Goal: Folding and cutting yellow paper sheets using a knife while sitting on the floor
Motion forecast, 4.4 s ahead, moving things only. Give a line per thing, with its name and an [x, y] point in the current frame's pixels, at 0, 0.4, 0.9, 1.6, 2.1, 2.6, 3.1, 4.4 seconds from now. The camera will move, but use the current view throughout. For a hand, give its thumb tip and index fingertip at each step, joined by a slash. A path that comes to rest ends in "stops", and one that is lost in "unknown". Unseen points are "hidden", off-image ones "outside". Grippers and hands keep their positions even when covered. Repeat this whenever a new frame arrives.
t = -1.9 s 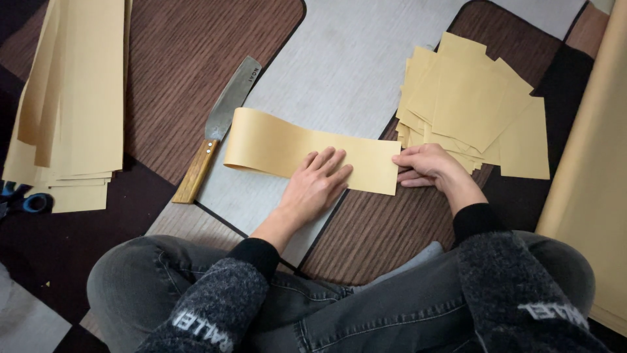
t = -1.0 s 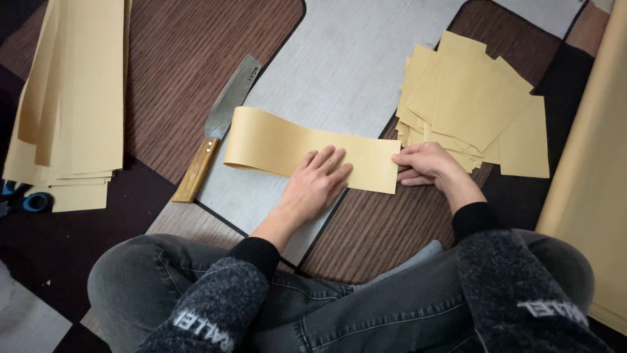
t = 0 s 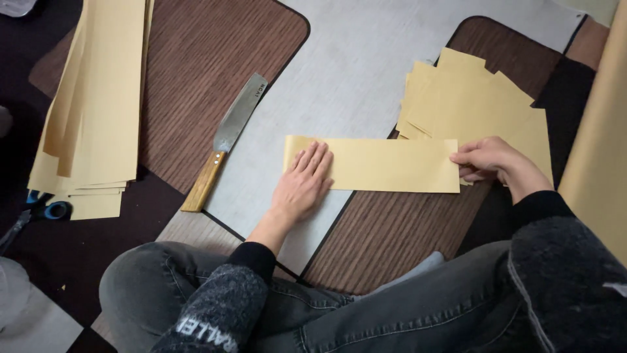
left hand: [331, 181]/[331, 152] [332, 181]/[331, 152] [314, 180]/[313, 147] [291, 175]/[294, 148] [290, 177]/[297, 150] [299, 188]/[304, 161] [299, 220]/[312, 199] [304, 232]/[310, 189]
right hand: [453, 157]/[456, 159] [450, 157]/[453, 160] [454, 162]/[454, 165] [468, 152]/[475, 154] [314, 163]/[300, 154] [316, 167]/[306, 156] [319, 162]/[309, 146] [313, 157]/[296, 137]

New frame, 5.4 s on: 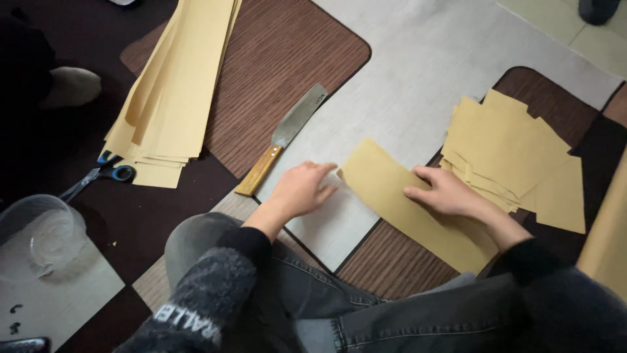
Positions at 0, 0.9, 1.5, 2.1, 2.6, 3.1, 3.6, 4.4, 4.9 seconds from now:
knife with wooden handle: [282, 137] [282, 137] [282, 137] [276, 137] [295, 129] [318, 135] [322, 140] [350, 149] [346, 146]
yellow paper strip: [416, 204] [409, 208] [408, 210] [418, 194] [425, 187] [446, 169] [452, 168] [410, 186] [415, 192]
left hand: [332, 188]/[333, 166] [352, 168]/[351, 170] [353, 167]/[353, 173] [277, 167]/[264, 147] [291, 151]/[274, 128] [303, 162]/[287, 143] [308, 164]/[294, 143] [335, 171]/[325, 151] [332, 169]/[322, 151]
right hand: [405, 196]/[416, 192] [396, 199]/[404, 207] [394, 204]/[401, 208] [423, 182]/[427, 181] [434, 176]/[437, 177] [465, 150]/[460, 153] [470, 147]/[465, 150] [414, 176]/[419, 176] [420, 176]/[422, 179]

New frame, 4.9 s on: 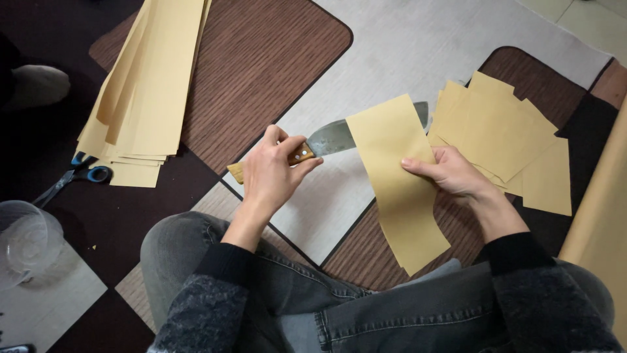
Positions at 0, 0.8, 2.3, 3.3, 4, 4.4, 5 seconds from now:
knife with wooden handle: [328, 139] [331, 144] [314, 140] [329, 149] [311, 143] [333, 153] [314, 144]
left hand: [316, 163]/[305, 145] [319, 166]/[310, 147] [302, 164]/[292, 142] [316, 170]/[308, 147] [300, 166]/[291, 142] [321, 172]/[314, 148] [304, 165]/[295, 141]
right hand: [406, 166]/[409, 169] [401, 171]/[405, 172] [416, 165]/[418, 166] [406, 173]/[409, 175] [406, 173]/[409, 174] [397, 178]/[400, 178] [405, 176]/[410, 178]

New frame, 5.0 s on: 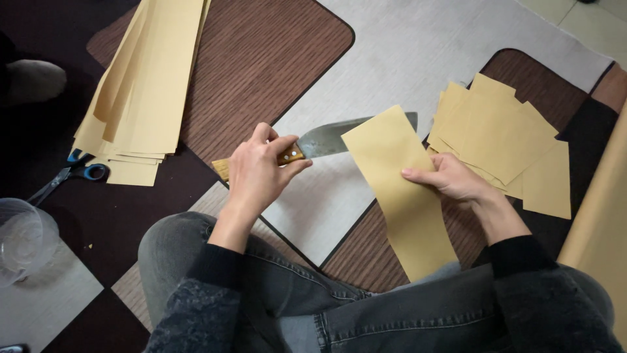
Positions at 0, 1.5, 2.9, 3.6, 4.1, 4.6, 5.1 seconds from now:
knife with wooden handle: [315, 143] [338, 151] [268, 126] [256, 133] stops
yellow paper strip: [402, 191] [393, 202] [408, 190] [413, 169] [390, 191] [323, 151] [354, 168]
left hand: [305, 164]/[296, 140] [324, 173]/[316, 146] [262, 152]/[252, 128] [311, 155]/[303, 133] [357, 158]/[357, 165] [269, 132]/[269, 138] [352, 178]/[365, 143]
right hand: [407, 177]/[411, 178] [397, 192]/[403, 193] [402, 166]/[407, 160] [423, 143]/[413, 139] [387, 171]/[385, 177] [396, 187]/[399, 184] [395, 178]/[396, 181]

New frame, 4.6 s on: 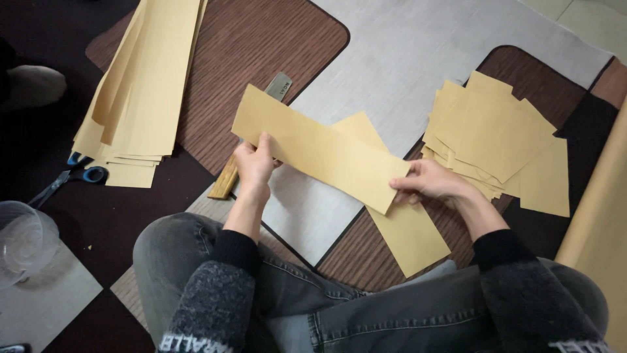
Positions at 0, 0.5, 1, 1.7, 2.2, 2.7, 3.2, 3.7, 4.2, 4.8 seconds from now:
yellow paper strip: [318, 150] [349, 167] [352, 178] [366, 170] stops
left hand: [264, 132]/[265, 138] [346, 177]/[358, 142] [381, 215]/[372, 173] [368, 179]/[366, 147] [341, 172]/[345, 140] [340, 176]/[340, 146] stops
right hand: [391, 186]/[394, 182] [391, 176]/[392, 180] [393, 176]/[390, 179] [400, 170]/[402, 179] stops

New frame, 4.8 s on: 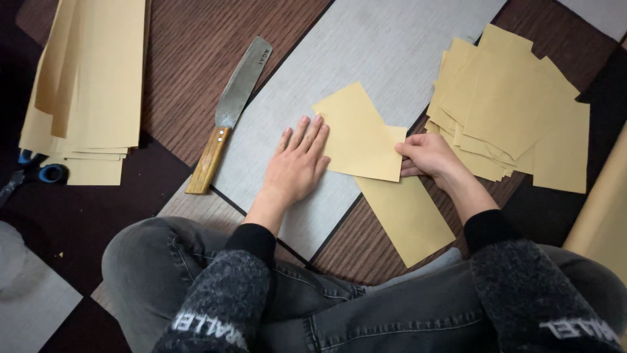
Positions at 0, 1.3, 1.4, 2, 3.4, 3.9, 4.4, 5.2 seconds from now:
yellow paper strip: [362, 150] [359, 149] [359, 148] [360, 149] [358, 148] [359, 145] [362, 155] [352, 175]
left hand: [328, 160]/[326, 127] [327, 161]/[324, 129] [327, 162]/[323, 129] [325, 177]/[324, 142] [317, 200]/[325, 174] [319, 200]/[327, 171] [314, 185]/[319, 157] [321, 155]/[320, 161]
right hand: [396, 146]/[398, 152] [333, 144]/[330, 131] [330, 144]/[327, 129] [329, 143]/[329, 128] [324, 144]/[319, 125] [331, 131]/[330, 113] [360, 158]/[372, 121] [362, 185]/[367, 174]

